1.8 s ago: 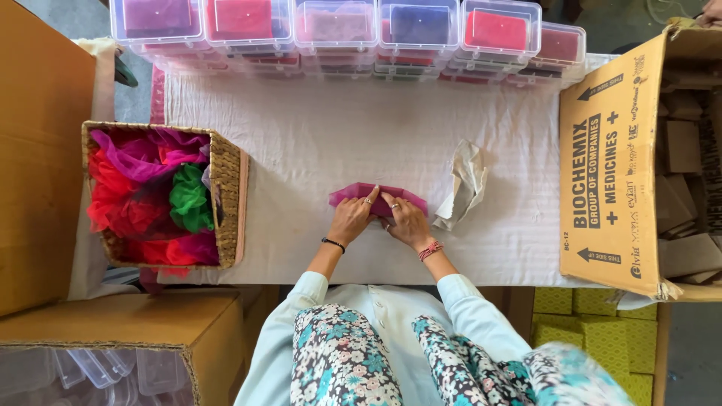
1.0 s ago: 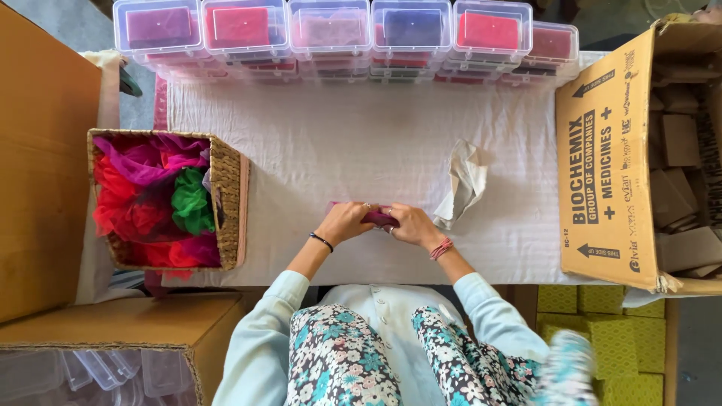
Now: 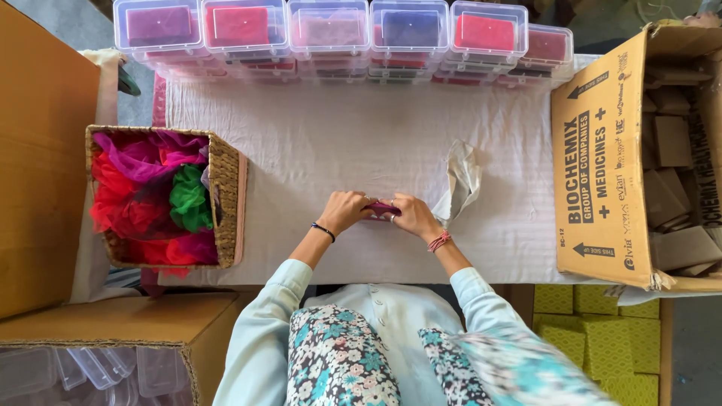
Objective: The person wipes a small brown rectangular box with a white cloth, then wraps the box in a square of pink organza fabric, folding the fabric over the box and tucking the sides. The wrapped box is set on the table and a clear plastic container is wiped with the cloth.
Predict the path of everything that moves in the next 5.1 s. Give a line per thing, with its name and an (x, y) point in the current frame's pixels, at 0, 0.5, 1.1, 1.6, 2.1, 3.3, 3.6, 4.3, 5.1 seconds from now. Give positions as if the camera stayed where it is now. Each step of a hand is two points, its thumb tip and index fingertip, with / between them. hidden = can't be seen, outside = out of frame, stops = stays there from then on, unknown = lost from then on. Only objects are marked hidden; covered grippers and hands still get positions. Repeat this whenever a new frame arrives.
left hand: (373, 213)/(375, 202) (374, 208)/(375, 196) (368, 204)/(369, 197) (366, 202)/(367, 196) (368, 206)/(368, 196) (368, 224)/(367, 200) (367, 223)/(367, 201) (351, 233)/(335, 221) (359, 189)/(352, 194)
right hand: (384, 217)/(380, 201) (387, 212)/(379, 196) (382, 201)/(377, 193) (378, 226)/(377, 193) stops

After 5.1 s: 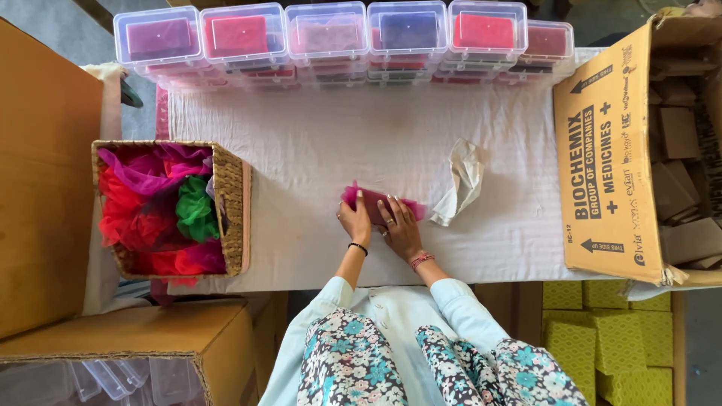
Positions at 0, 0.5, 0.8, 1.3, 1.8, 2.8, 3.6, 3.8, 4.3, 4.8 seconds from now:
left hand: (361, 192)/(355, 198) (338, 196)/(344, 193) (341, 185)/(330, 185) (353, 193)/(346, 191) (348, 209)/(350, 205) (354, 206)/(353, 202) (376, 215)/(376, 214) (380, 226)/(380, 222) (351, 228)/(351, 218) (356, 195)/(362, 184)

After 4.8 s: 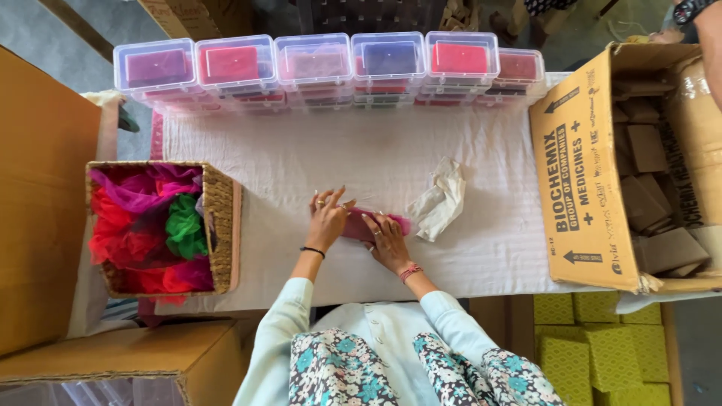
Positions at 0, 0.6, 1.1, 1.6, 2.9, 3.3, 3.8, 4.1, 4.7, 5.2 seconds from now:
left hand: (346, 211)/(352, 201) (344, 229)/(350, 222) (352, 228)/(347, 207) (286, 229)/(332, 224) (354, 225)/(350, 218) (353, 235)/(352, 218) (349, 228)/(352, 225) (352, 226)/(356, 221) (365, 242)/(359, 221) (365, 247)/(360, 219)
right hand: (365, 242)/(364, 214) (365, 244)/(361, 213) (366, 245)/(354, 217) (367, 246)/(355, 217) (367, 245)/(354, 218) (366, 245)/(354, 218) (366, 247)/(354, 218) (367, 245)/(357, 220) (371, 243)/(364, 223) (383, 249)/(374, 230)

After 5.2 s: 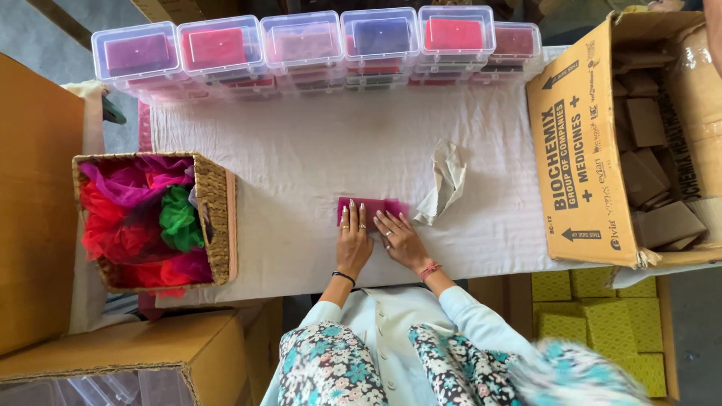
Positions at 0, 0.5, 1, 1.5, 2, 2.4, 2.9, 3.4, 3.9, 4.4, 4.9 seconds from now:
right hand: (384, 236)/(375, 217) (398, 208)/(402, 186) (398, 213)/(397, 209) (389, 222)/(385, 210) (382, 218)/(374, 212) (375, 218)/(370, 213) (370, 214)/(370, 212) (381, 218)/(380, 207) (376, 215)/(371, 208) (372, 218)/(370, 210) (374, 230)/(369, 211)

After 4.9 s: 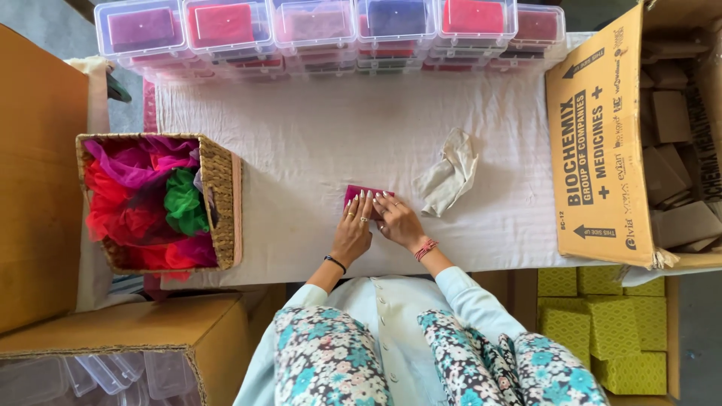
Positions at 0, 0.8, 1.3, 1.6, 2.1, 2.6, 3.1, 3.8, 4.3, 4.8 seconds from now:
small box wrapped in pink organza: (369, 203) (378, 194) (372, 198) (372, 198) (370, 197) (371, 197) (373, 196) (373, 168) (370, 144) (369, 142)
left hand: (365, 227)/(369, 195) (359, 199)/(374, 186) (364, 195)/(373, 182) (368, 194)/(371, 179) (344, 195)/(339, 187) (360, 198)/(349, 184) (361, 196)/(347, 183) (360, 170)/(349, 158) (354, 151)/(342, 141) (346, 171)/(357, 170)
right hand: (379, 220)/(375, 200) (387, 206)/(381, 188) (380, 195)/(379, 184) (381, 193)/(381, 179) (397, 192)/(401, 183) (389, 200)/(391, 186) (389, 198)/(393, 184) (390, 177)/(394, 164) (389, 156)/(396, 144) (379, 170)/(371, 134)

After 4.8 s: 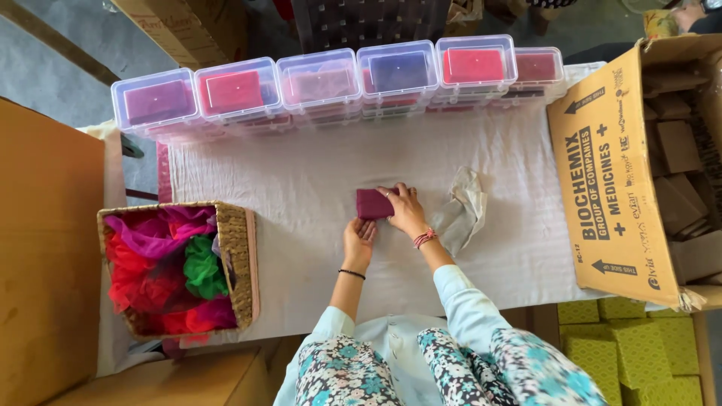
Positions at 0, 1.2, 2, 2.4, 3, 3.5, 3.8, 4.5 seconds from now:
small box wrapped in pink organza: (379, 203) (382, 223) (376, 226) stops
clear plastic container: hidden hidden hidden hidden hidden (266, 309) (394, 263) (403, 281)
left hand: (354, 219)/(364, 216) (362, 222)/(354, 212) (337, 336)/(333, 326) outside outside (257, 358)/(233, 341) (396, 285)/(389, 264) (400, 310)/(382, 261)
right hand: (388, 221)/(378, 187) (397, 220)/(402, 208) (412, 277)/(410, 257) (395, 272)/(398, 249) (417, 322)/(423, 301) (418, 328)/(426, 293) (390, 317)/(438, 254) (437, 271)/(440, 239)

